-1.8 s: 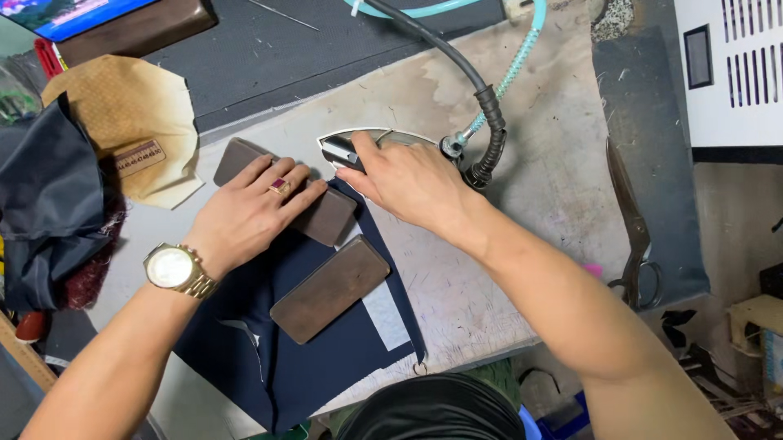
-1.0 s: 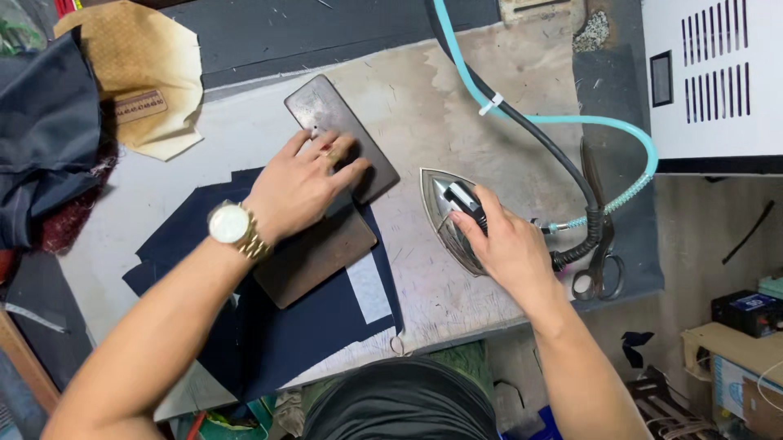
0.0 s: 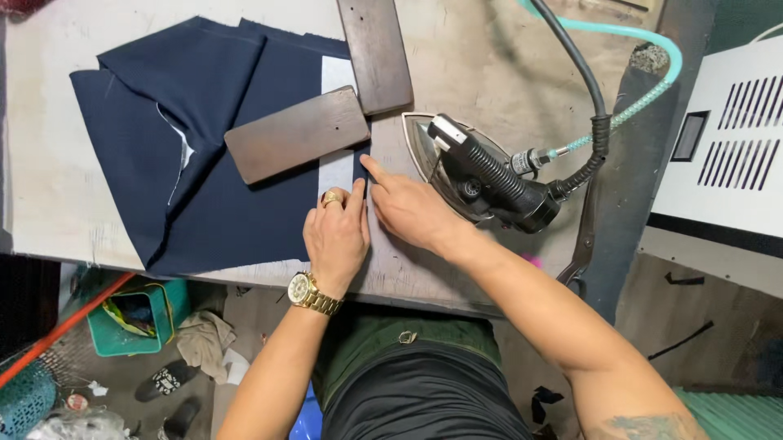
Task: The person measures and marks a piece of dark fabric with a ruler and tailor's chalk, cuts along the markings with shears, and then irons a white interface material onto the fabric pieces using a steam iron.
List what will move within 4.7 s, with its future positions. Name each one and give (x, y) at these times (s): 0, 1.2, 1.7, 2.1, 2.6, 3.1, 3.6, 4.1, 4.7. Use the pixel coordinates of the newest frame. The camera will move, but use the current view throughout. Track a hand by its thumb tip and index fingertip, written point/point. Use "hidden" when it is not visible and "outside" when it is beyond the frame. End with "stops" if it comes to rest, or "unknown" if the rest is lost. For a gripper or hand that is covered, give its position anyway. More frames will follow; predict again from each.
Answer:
steam iron: (471, 171) (471, 171) (471, 171) (449, 180) (421, 169) (418, 176) (419, 177) (418, 185) (418, 193)
left hand: (361, 200)/(361, 182) (347, 221)/(361, 194) (350, 217)/(361, 196) (351, 218)/(360, 197) (354, 227)/(358, 200) (349, 249)/(346, 234) (355, 253)/(358, 236) (354, 256)/(358, 237) (351, 256)/(346, 270)
right hand: (379, 202)/(386, 197) (383, 216)/(384, 209) (406, 188)/(399, 178) (426, 193)/(443, 164) (377, 195)/(401, 169) (379, 206)/(395, 175) (379, 205)/(394, 173) (375, 224)/(400, 198) (379, 238)/(391, 203)

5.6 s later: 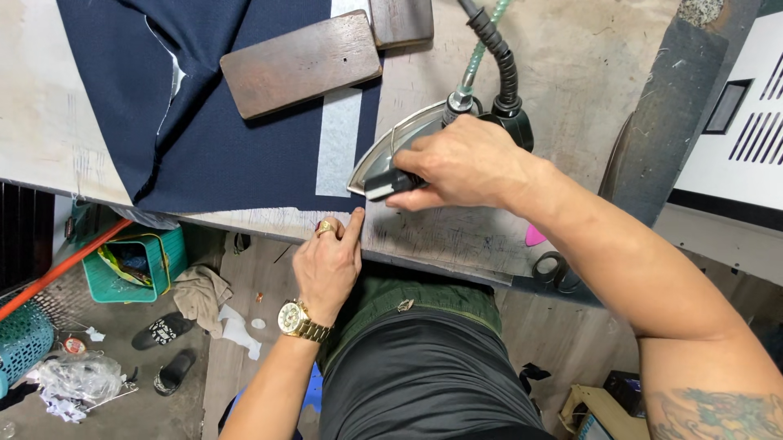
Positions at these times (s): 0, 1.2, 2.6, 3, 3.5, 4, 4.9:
steam iron: (434, 153) (462, 250) (393, 167) (395, 178) (420, 241) (526, 175) (592, 52)
short brown pressing block: (301, 65) (301, 65) (316, 57) (325, 55) (358, 111) (367, 152) (360, 198)
left hand: (353, 233)/(364, 211) (340, 208)/(357, 208) (283, 103)/(294, 85) (312, 107)/(328, 43) (376, 148)/(359, 83) (391, 170)/(364, 130) (381, 216)/(352, 181)
right hand: (390, 199)/(413, 173) (419, 267)/(441, 245) (377, 123)/(402, 145) (380, 149)/(410, 160) (382, 261)/(408, 233) (527, 145)/(537, 141) (560, 1)/outside

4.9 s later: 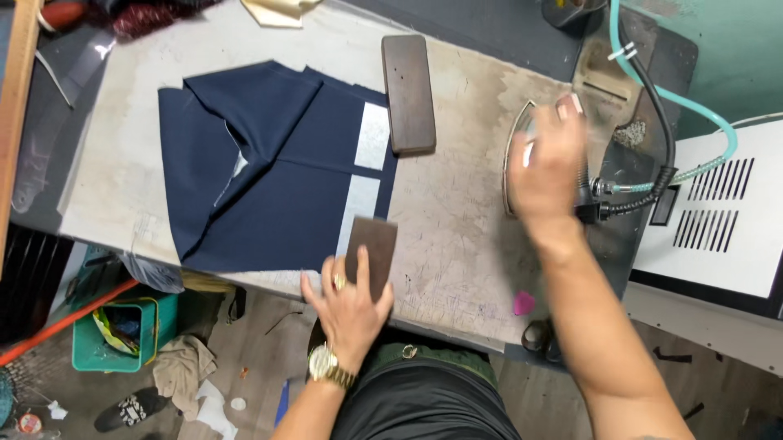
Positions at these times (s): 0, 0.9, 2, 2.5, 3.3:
short brown pressing block: (368, 266) (80, 125) stops
navy fabric piece with white interfacing: (279, 165) (279, 165) (286, 174) (260, 152) (242, 145)
large tailor's shears: (557, 287) (557, 287) (557, 287) (557, 287) (574, 298)
left hand: (385, 283)/(364, 251) (138, 134)/(131, 112) (193, 151)/(188, 146) (164, 59)/(156, 26) (342, 135)/(348, 123)
right hand: (521, 133)/(531, 111) (438, 172)/(451, 170) (374, 188)/(403, 179) (309, 253)/(349, 235) (545, 341)/(559, 325)

